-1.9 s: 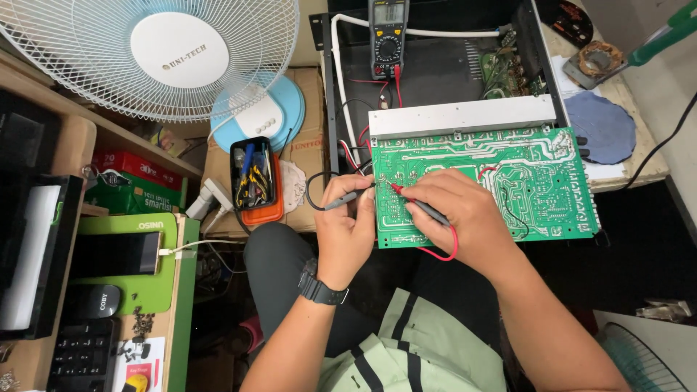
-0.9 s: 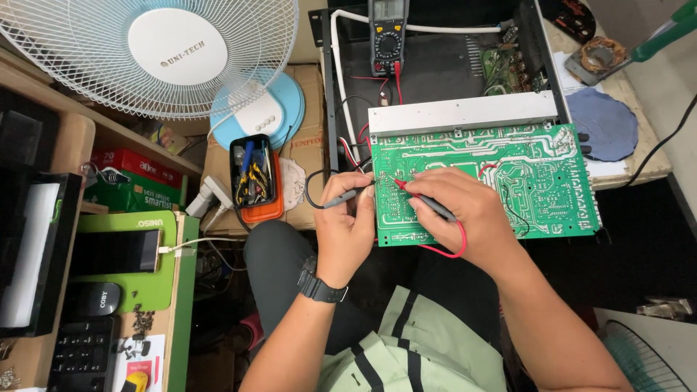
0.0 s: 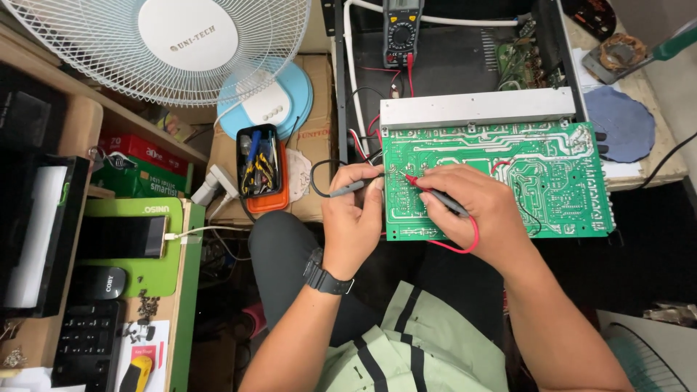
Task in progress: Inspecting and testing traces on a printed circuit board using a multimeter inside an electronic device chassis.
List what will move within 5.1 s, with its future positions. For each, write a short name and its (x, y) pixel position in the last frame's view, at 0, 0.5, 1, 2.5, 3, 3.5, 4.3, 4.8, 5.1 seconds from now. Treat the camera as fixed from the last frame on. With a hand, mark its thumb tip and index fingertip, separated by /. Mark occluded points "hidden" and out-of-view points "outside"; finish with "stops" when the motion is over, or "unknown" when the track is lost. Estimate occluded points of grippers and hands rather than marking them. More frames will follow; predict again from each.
black multimeter probe with grey grip: (355, 186) (353, 184) (354, 184) (355, 185) (354, 185) (355, 185) (356, 186) (359, 187) (382, 182)
red multimeter probe with grey grip: (439, 196) (439, 196) (439, 195) (436, 196) (435, 196) (443, 197) (464, 200) (474, 198) (472, 199)
left hand: (373, 180)/(374, 176) (375, 178)/(373, 176) (374, 179)/(375, 177) (374, 179)/(376, 176) (375, 179)/(375, 176) (375, 179)/(375, 177) (376, 181)/(376, 178) (379, 181)/(380, 179) (402, 178)/(403, 173)
right hand: (426, 194)/(417, 189) (426, 193)/(418, 187) (426, 192)/(417, 186) (425, 197)/(415, 191) (425, 196)/(416, 190) (430, 192)/(423, 187) (451, 199)/(444, 191) (460, 195)/(454, 189) (459, 196)/(452, 190)

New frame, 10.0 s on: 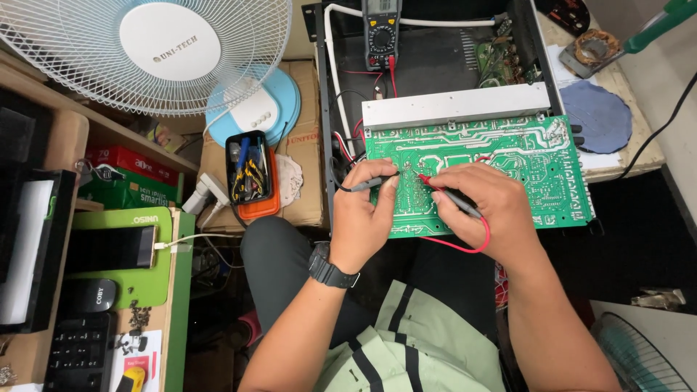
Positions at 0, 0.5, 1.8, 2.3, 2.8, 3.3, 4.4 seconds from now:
black multimeter probe with grey grip: (374, 182) (373, 183) (374, 184) (374, 184) (372, 184) (372, 184) (342, 191)
left hand: (392, 178)/(393, 174) (392, 179)/(395, 177) (393, 179)/(395, 175) (392, 180)/(395, 177) (391, 180)/(394, 176) (391, 180)/(393, 176) (360, 180)/(359, 179)

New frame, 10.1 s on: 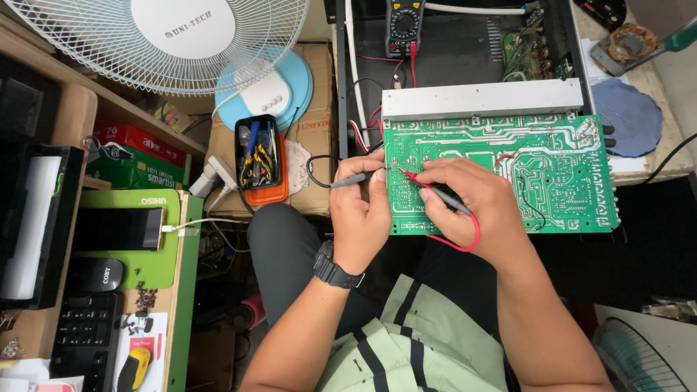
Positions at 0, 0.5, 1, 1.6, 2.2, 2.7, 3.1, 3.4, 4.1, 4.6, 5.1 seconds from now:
black multimeter probe with grey grip: (356, 179) (357, 177) (357, 177) (359, 181) (359, 181) (360, 179) (361, 179) (387, 177) stops
red multimeter probe with grey grip: (439, 193) (438, 193) (441, 194) (444, 197) (461, 202) stops
left hand: (377, 171)/(379, 172) (377, 170)/(379, 171) (377, 171)/(379, 171) (379, 171)/(380, 173) (380, 172)/(380, 173) (381, 170)/(381, 170) (382, 170)/(382, 169) (414, 175)/(411, 168) stops
right hand: (425, 190)/(419, 184) (424, 190)/(418, 185) (426, 190)/(421, 185) (432, 187)/(429, 182) (450, 193)/(444, 189) stops

